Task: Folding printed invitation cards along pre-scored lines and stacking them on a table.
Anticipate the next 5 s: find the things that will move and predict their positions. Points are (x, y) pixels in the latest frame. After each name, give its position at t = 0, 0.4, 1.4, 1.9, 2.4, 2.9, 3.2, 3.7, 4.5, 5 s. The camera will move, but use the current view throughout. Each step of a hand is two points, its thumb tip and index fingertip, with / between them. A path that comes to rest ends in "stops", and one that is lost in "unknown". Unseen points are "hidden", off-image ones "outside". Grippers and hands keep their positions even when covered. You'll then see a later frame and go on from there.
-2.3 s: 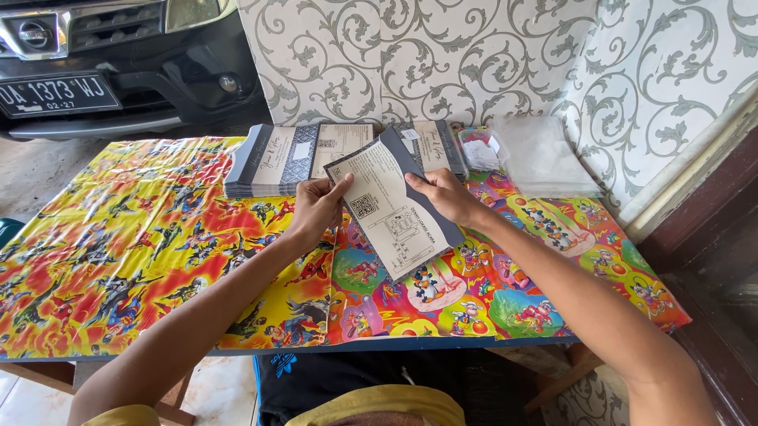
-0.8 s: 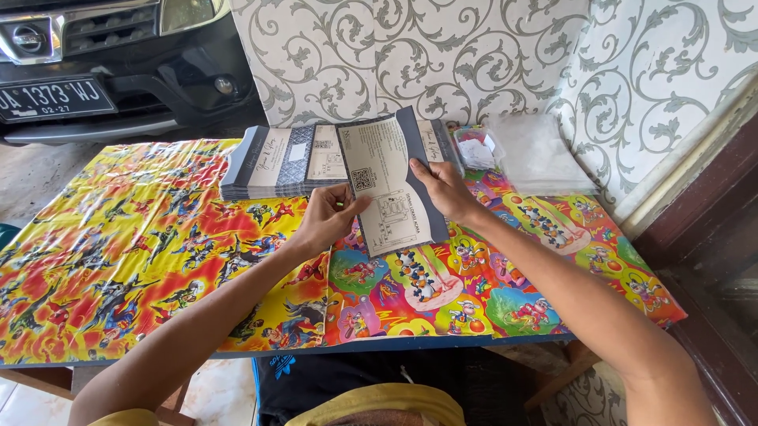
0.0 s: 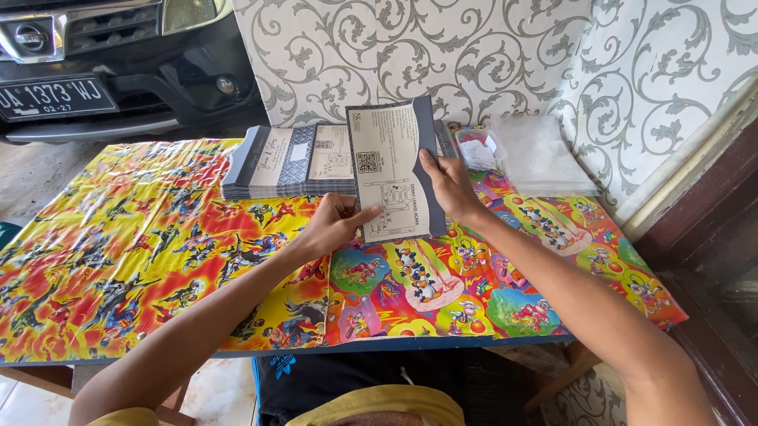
navy and cream invitation card: (396, 170) (405, 156) (398, 160) (389, 182) (388, 187) (386, 197) (389, 203) (396, 172) (378, 155) (387, 227)
left hand: (385, 207)/(359, 233) (380, 212)/(363, 232) (363, 195)/(357, 206) (353, 183)/(352, 204) (348, 177)/(348, 198) (334, 168)/(333, 194) (328, 167)/(334, 191) (359, 183)/(362, 199) (354, 192)/(341, 200) (360, 248)/(377, 207)
right hand: (422, 150)/(429, 182) (435, 139)/(438, 175) (423, 150)/(430, 185) (409, 164)/(427, 195) (399, 173)/(423, 199) (398, 183)/(423, 204) (402, 185)/(425, 205) (420, 153)/(430, 185) (431, 160)/(408, 177) (403, 179)/(404, 167)

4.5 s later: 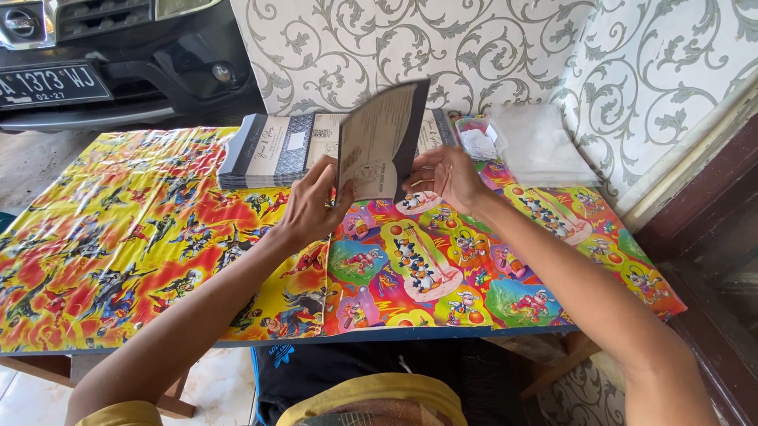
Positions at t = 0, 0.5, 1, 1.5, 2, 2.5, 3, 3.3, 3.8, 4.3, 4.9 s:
navy and cream invitation card: (377, 144) (386, 218) (389, 220) (397, 211) (408, 207) (406, 231) (407, 230) (405, 231) (405, 232) (405, 232) (407, 225)
left hand: (353, 182)/(339, 191) (358, 239)/(376, 198) (350, 224)/(384, 182) (368, 231)/(389, 180) (371, 203)/(370, 164) (370, 194)/(372, 194) (369, 191)/(369, 208) (365, 188)/(364, 207) (368, 192)/(365, 211) (369, 192)/(366, 213) (367, 186)/(363, 196)
right hand: (431, 149)/(408, 166) (402, 169)/(403, 157) (394, 187)/(381, 187) (403, 170)/(402, 180) (419, 168)/(418, 180) (397, 187)/(409, 199) (394, 182)/(426, 202) (393, 184)/(430, 207) (393, 190)/(428, 209) (391, 191)/(422, 211) (393, 182)/(431, 200)

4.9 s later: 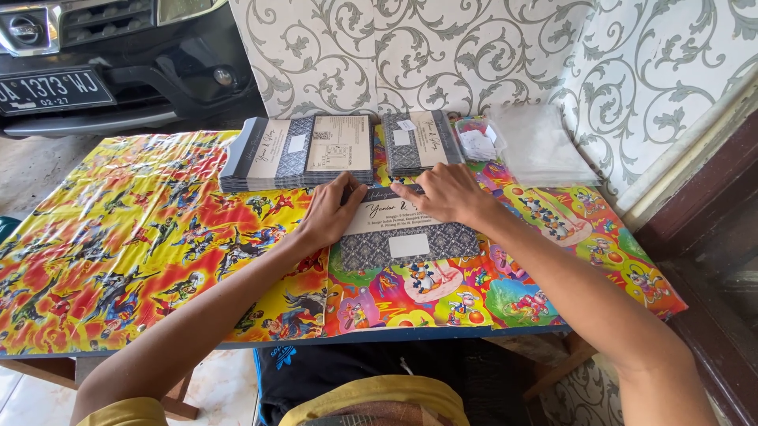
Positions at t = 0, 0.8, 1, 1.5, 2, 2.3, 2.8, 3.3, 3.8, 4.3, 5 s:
clear plastic sleeve: hidden hidden hidden (532, 137) (529, 136) (521, 127) (408, 128) (349, 168) (357, 173) (363, 168) (370, 170)
left hand: (367, 187)/(363, 197) (376, 215)/(375, 204) (374, 214)/(374, 204) (375, 213)/(375, 204) (374, 214)/(375, 205) (374, 214)/(375, 204) (347, 187)/(330, 152) (332, 188)/(295, 127) (322, 175)/(325, 170) (346, 185)/(336, 147) (352, 183)/(353, 184)
right hand: (393, 183)/(431, 200) (501, 136)/(512, 126) (513, 150)/(526, 151) (508, 153)/(526, 155) (532, 134)/(541, 134) (535, 119)/(544, 98) (399, 173)/(391, 172) (378, 202)/(381, 202) (399, 182)/(397, 166) (397, 178)/(397, 173) (394, 176)/(401, 169)

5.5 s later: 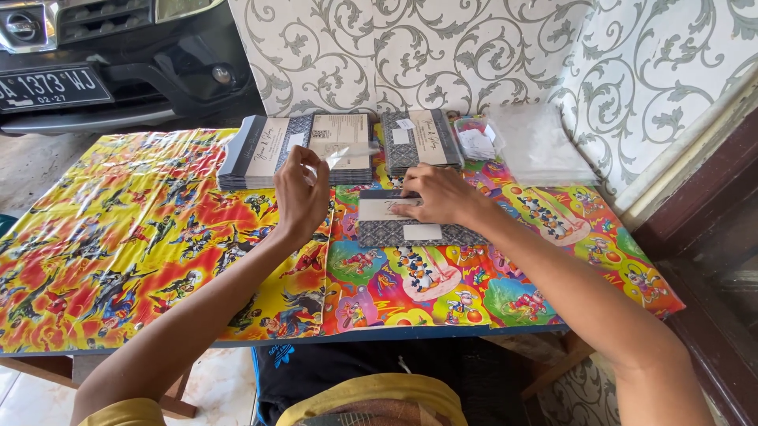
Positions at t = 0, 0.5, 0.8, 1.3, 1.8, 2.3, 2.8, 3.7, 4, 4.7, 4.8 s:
navy and cream invitation card: (422, 220) (458, 216) (465, 216) (488, 211) stops
clear plastic sleeve: (338, 156) (323, 139) (324, 145) (363, 153) (370, 188) (375, 198) (371, 202) stops
left hand: (319, 165)/(320, 165) (298, 157)/(300, 155) (303, 157)/(305, 158) (342, 163)/(348, 187) (338, 180)/(348, 156) (369, 216)/(363, 203) (353, 202)/(358, 205) stops
right hand: (394, 213)/(407, 202) (423, 204)/(432, 197) (421, 199)/(440, 193) (393, 180)/(395, 183) (410, 203)/(415, 195) (396, 195)/(400, 193) (390, 208)/(392, 205) (386, 207)/(383, 201) (389, 208)/(387, 200) (389, 209)/(387, 208) (389, 209)/(388, 208)

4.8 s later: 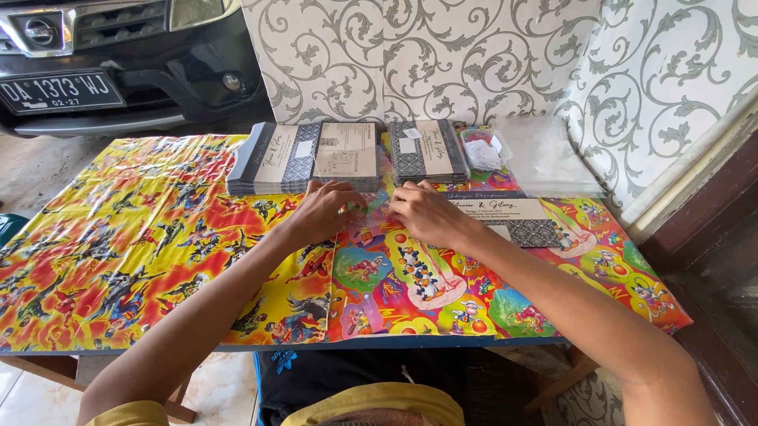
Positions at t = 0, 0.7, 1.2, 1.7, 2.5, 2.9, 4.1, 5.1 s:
left hand: (361, 213)/(364, 208) (364, 214)/(366, 206) (363, 212)/(365, 205) (360, 207)/(362, 200) (362, 209)/(363, 202) (365, 212)/(362, 198) (348, 200)/(362, 196) (342, 217)/(378, 194)
right hand: (395, 217)/(394, 216) (406, 221)/(393, 225) (400, 230)/(393, 233) (385, 215)/(386, 198) (367, 222)/(369, 211) (374, 227)/(376, 227) (402, 216)/(397, 215) (410, 213)/(385, 208)

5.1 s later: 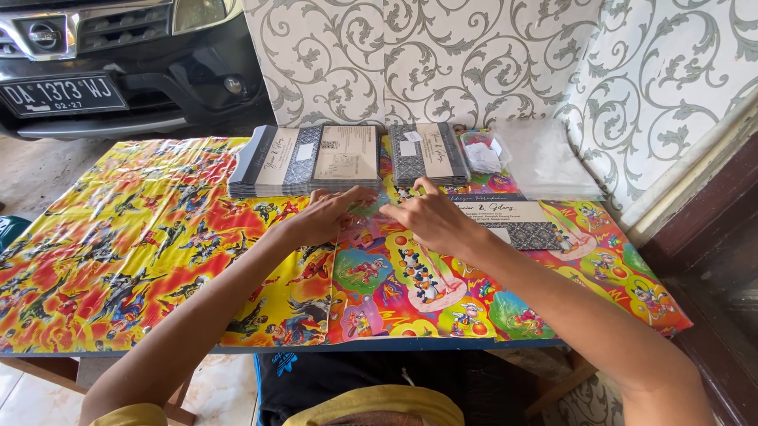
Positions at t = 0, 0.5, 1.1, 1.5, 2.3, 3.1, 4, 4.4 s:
clear plastic sleeve: (371, 213) (372, 213) (373, 211) (369, 215) (383, 204) (377, 196) (380, 191) (377, 189)
left hand: (342, 220)/(378, 197) (341, 209)/(375, 191) (358, 196)/(365, 186) (344, 179)/(342, 175) (362, 195)/(355, 226) (352, 184)/(358, 194) (351, 195)/(339, 180) (350, 194)/(338, 179)
right hand: (410, 216)/(385, 210) (418, 216)/(387, 211) (409, 211)/(397, 208) (404, 208)/(400, 199) (419, 184)/(415, 182) (415, 189)/(407, 185) (424, 175)/(424, 181) (407, 197)/(420, 176)

